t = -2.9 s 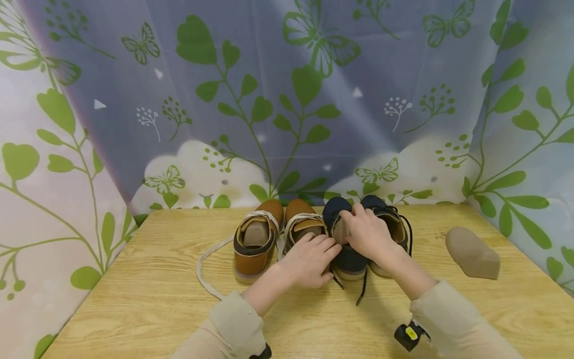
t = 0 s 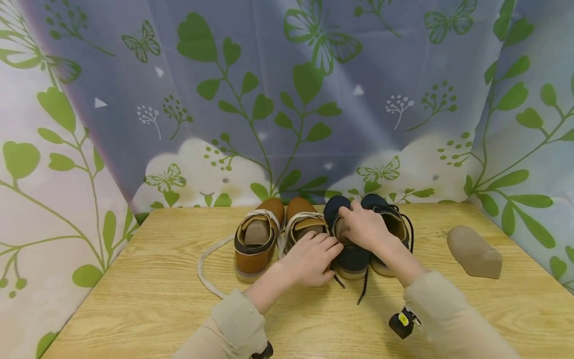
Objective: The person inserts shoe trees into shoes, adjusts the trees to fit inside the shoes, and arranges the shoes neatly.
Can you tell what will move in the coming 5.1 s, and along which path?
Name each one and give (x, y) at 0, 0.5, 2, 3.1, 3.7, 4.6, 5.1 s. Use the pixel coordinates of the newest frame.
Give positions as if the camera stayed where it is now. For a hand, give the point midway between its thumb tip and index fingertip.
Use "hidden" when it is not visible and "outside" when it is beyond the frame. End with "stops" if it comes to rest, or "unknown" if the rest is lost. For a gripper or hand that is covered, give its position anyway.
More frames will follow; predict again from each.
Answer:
left hand: (336, 256) (337, 256) (337, 256) (337, 256) (339, 254) (365, 252) (370, 251)
right hand: (340, 224) (342, 224) (341, 220) (341, 219) (343, 220) (374, 207) (402, 206)

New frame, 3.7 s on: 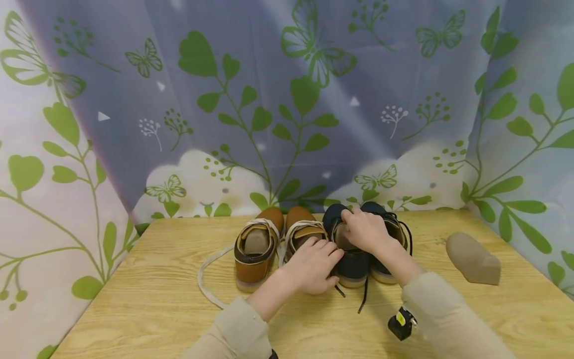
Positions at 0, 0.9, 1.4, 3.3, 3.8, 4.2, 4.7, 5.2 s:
tan shoe tree: (474, 258) (474, 258) (474, 258) hidden hidden hidden (464, 231) (456, 222)
left hand: (338, 261) (364, 259) (370, 258) stops
right hand: (342, 227) (372, 214) (400, 213) unknown

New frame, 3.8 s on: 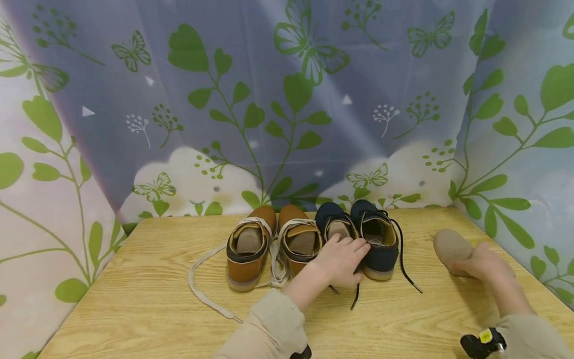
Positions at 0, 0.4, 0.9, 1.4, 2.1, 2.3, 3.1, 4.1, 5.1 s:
tan shoe tree: hidden hidden (453, 228) (446, 220) (430, 219) (427, 220) (412, 222) (396, 227) (387, 226)

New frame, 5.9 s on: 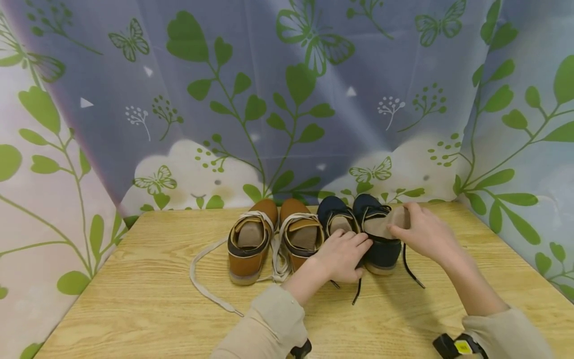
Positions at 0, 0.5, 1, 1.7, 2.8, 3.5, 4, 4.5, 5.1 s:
tan shoe tree: (388, 222) (385, 223) (383, 223) (381, 223) (379, 223) stops
right hand: (390, 212) (388, 213) (387, 213) (384, 215) (382, 217) (379, 220) stops

